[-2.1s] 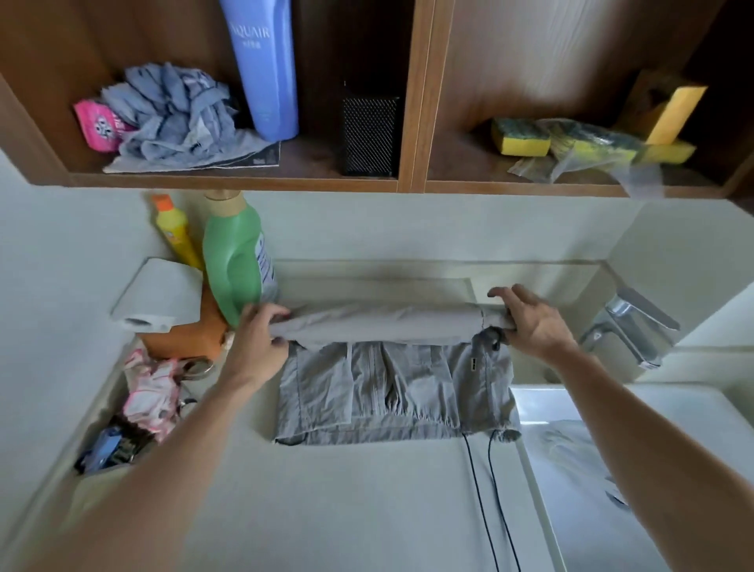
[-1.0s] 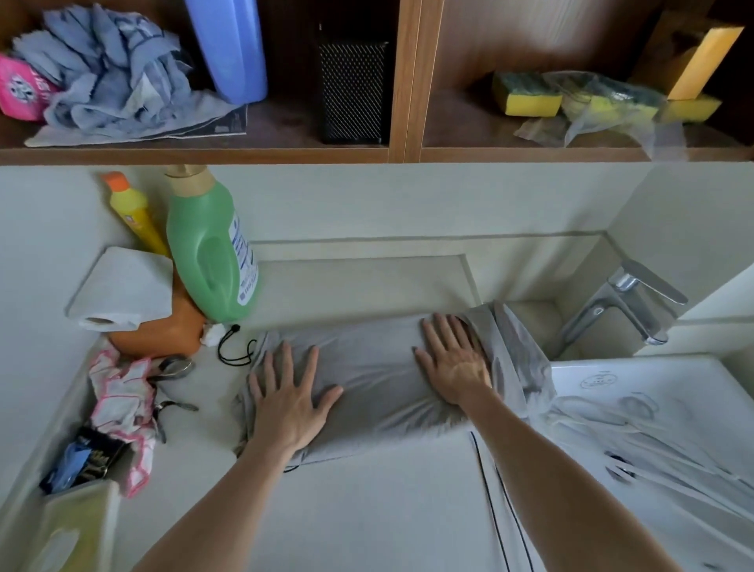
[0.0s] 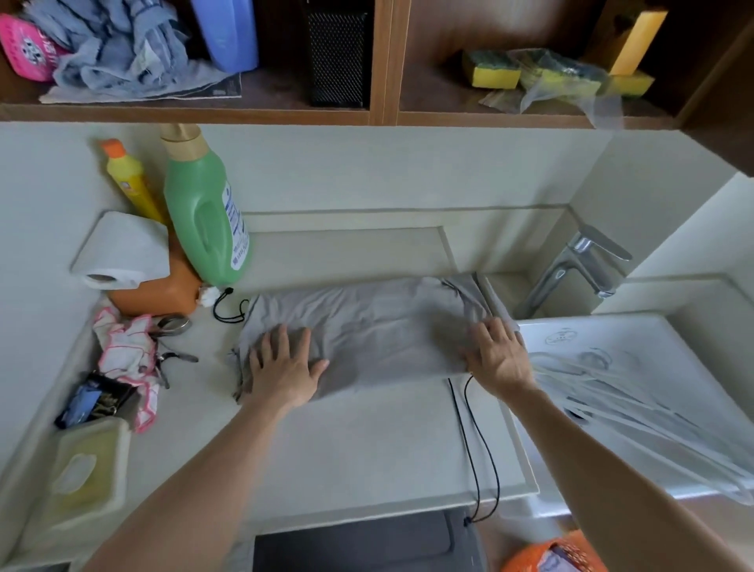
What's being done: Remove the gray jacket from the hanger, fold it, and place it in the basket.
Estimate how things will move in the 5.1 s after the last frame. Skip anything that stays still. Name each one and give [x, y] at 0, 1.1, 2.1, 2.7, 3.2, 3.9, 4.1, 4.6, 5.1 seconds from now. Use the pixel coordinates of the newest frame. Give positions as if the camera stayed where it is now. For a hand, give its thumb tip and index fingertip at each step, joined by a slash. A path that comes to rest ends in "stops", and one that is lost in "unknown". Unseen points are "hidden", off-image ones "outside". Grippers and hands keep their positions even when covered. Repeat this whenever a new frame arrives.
gray jacket with black drawcords: [375, 334] [375, 337] [341, 378] [350, 356] [361, 318] [351, 302] [370, 321] [381, 327] [369, 326]
left hand: [322, 357]/[304, 330] [347, 359]/[348, 328] [313, 337]/[305, 340] [304, 309]/[305, 262] [312, 276]/[313, 246] [347, 270]/[342, 211] [356, 353]/[359, 325] [359, 364]/[362, 332] [356, 372]/[360, 337]
right hand: [466, 347]/[473, 334] [463, 378]/[448, 374] [378, 346]/[381, 359] [404, 307]/[390, 284] [400, 299]/[413, 272] [396, 298]/[405, 300] [425, 332]/[424, 341] [349, 387]/[343, 387] [392, 374]/[392, 370]

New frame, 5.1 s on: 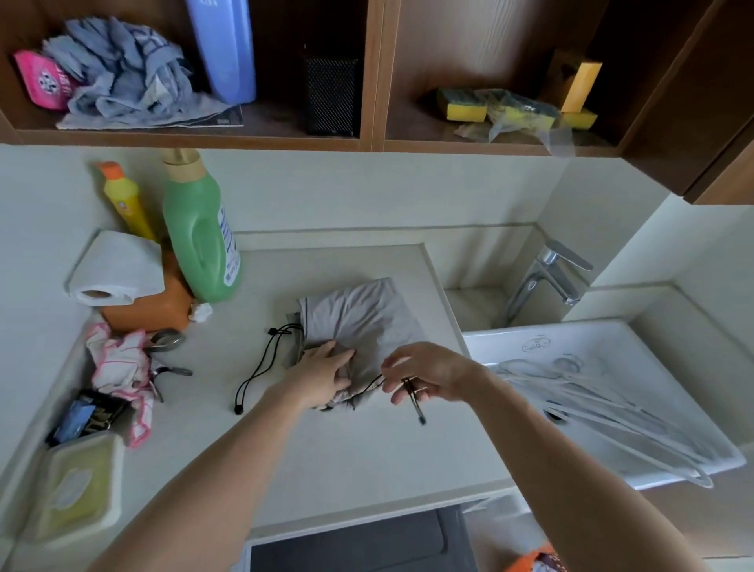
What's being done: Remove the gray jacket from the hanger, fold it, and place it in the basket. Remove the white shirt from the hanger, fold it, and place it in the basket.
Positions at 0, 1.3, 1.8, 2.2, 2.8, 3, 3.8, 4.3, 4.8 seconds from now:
gray jacket with black drawcords: [359, 334] [385, 416] outside outside outside outside outside outside outside
left hand: [348, 380]/[350, 347] [361, 398]/[342, 407] [616, 551]/[599, 559] outside outside outside outside/[533, 570] outside outside
right hand: [384, 375]/[383, 372] [417, 389]/[429, 376] [701, 571]/[733, 558] outside outside outside outside outside outside

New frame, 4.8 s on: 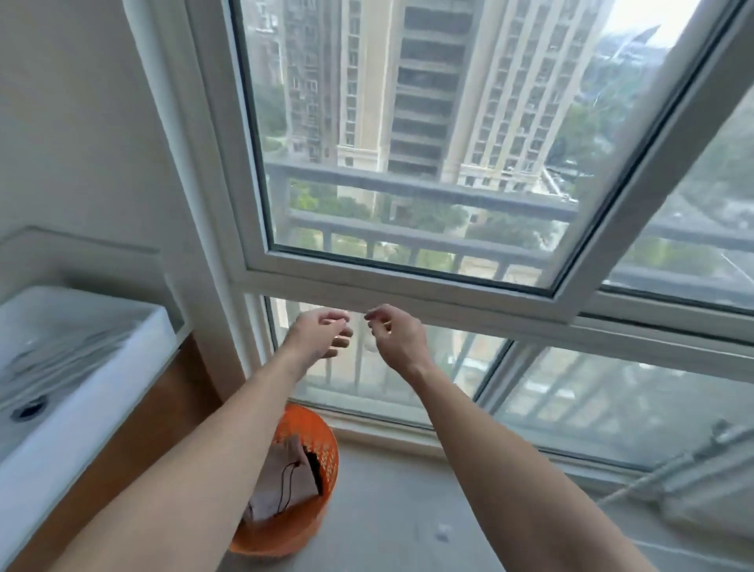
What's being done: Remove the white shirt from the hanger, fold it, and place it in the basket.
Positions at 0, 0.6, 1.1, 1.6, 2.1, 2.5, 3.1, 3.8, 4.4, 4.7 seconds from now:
left hand: [340, 323]/[349, 323] outside outside outside outside outside outside outside outside unknown
right hand: [377, 323]/[365, 322] outside outside outside outside outside outside outside outside outside

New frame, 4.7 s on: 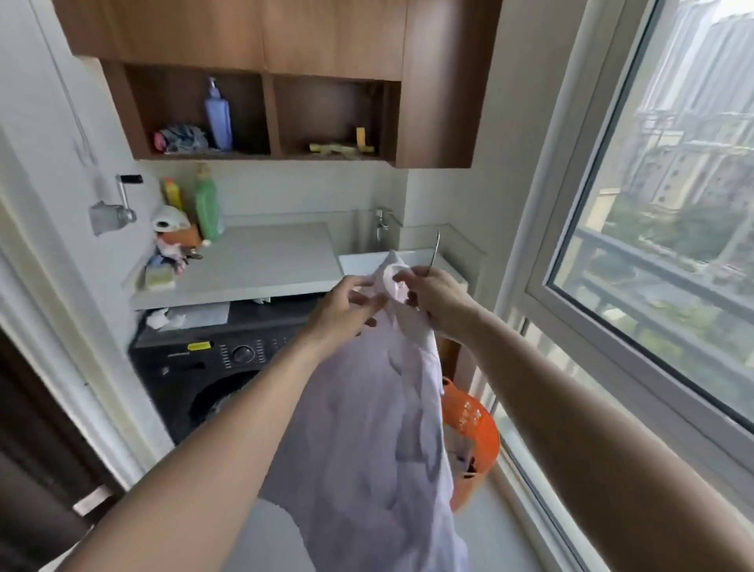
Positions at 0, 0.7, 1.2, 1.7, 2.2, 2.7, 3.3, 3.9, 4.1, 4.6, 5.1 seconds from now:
white button-up shirt: [377, 430] [307, 267] [311, 272] [311, 254] [300, 247] [297, 254] [302, 289] [296, 293] [290, 296] [292, 287] [289, 279]
white hanger with metal hook: [418, 281] [305, 174] [311, 179] [316, 174] [306, 168] [300, 132] [389, 218] [386, 240] hidden hidden hidden
left hand: [387, 297]/[375, 286] [272, 211]/[256, 216] [263, 190]/[262, 199] [257, 186]/[260, 191] [246, 188]/[250, 187] [253, 188]/[256, 193] [284, 209]/[282, 210] [276, 214]/[272, 218] [258, 218]/[256, 222] [228, 227]/[227, 231] [239, 214]/[242, 220]
right hand: [405, 278]/[394, 286] [309, 180]/[313, 174] [321, 186]/[323, 184] [321, 180]/[322, 180] [312, 172]/[312, 175] [321, 144]/[317, 144] [388, 210]/[389, 214] [336, 230]/[333, 229] [294, 231]/[300, 234] [300, 216]/[291, 214] [292, 208]/[291, 205]

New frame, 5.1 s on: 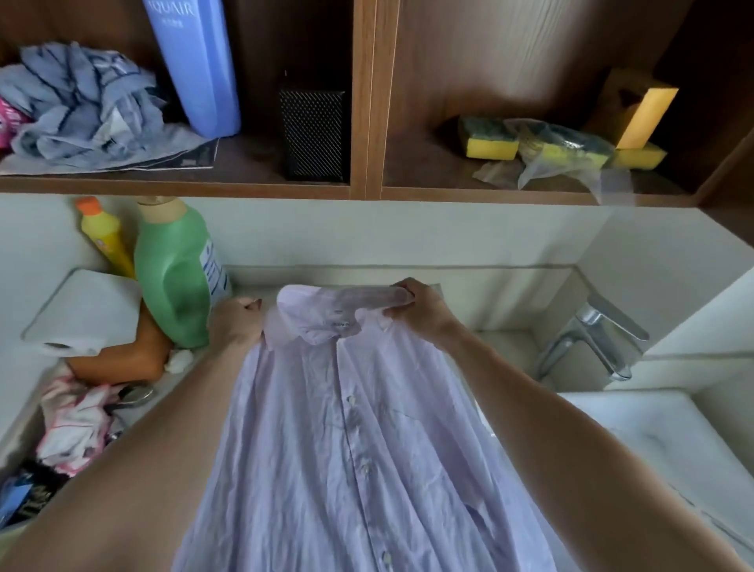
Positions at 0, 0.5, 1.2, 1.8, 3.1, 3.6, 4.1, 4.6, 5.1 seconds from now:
white button-up shirt: [359, 442] [369, 410] [371, 462] [349, 458] [374, 453] [368, 447] [373, 450] [359, 441] [362, 440]
left hand: [258, 304]/[263, 314] [309, 325]/[311, 298] [396, 459]/[393, 440] [468, 358]/[485, 366] [349, 345]/[348, 316] [343, 470]/[330, 427] [351, 364]/[357, 363] [281, 362]/[275, 351] [254, 339]/[246, 350]
right hand: [388, 312]/[388, 299] [408, 312]/[403, 298] [505, 423]/[508, 416] [504, 344]/[489, 311] [525, 359]/[502, 353] [519, 349]/[503, 340] [361, 374]/[362, 359] [402, 324]/[399, 327] [448, 332]/[460, 334]

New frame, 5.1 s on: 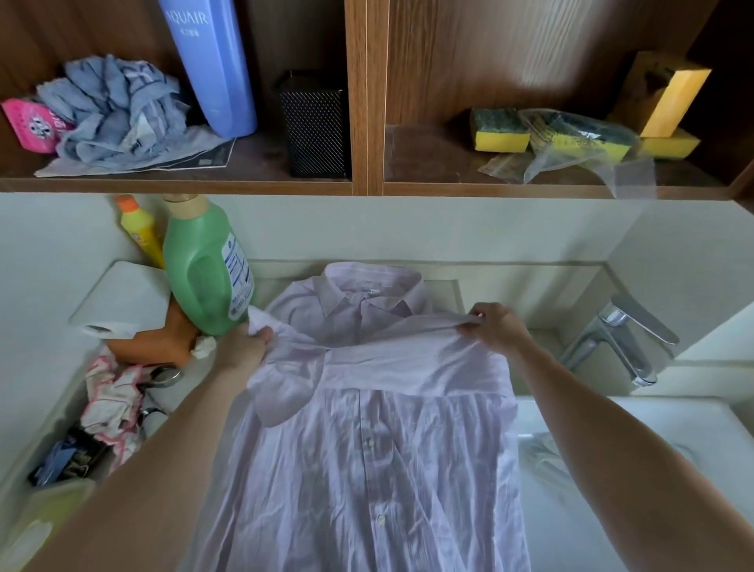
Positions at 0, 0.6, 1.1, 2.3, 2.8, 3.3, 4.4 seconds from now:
left hand: [268, 328]/[262, 339] [282, 371]/[282, 347] [290, 364]/[281, 371] [257, 326]/[252, 298] [244, 356]/[245, 331] [326, 346]/[326, 324] [226, 464]/[204, 473]
right hand: [458, 329]/[471, 331] [475, 325]/[475, 317] [477, 322]/[475, 321] [450, 367]/[450, 365] [414, 360]/[415, 333] [428, 351]/[438, 329] [302, 417]/[303, 380]

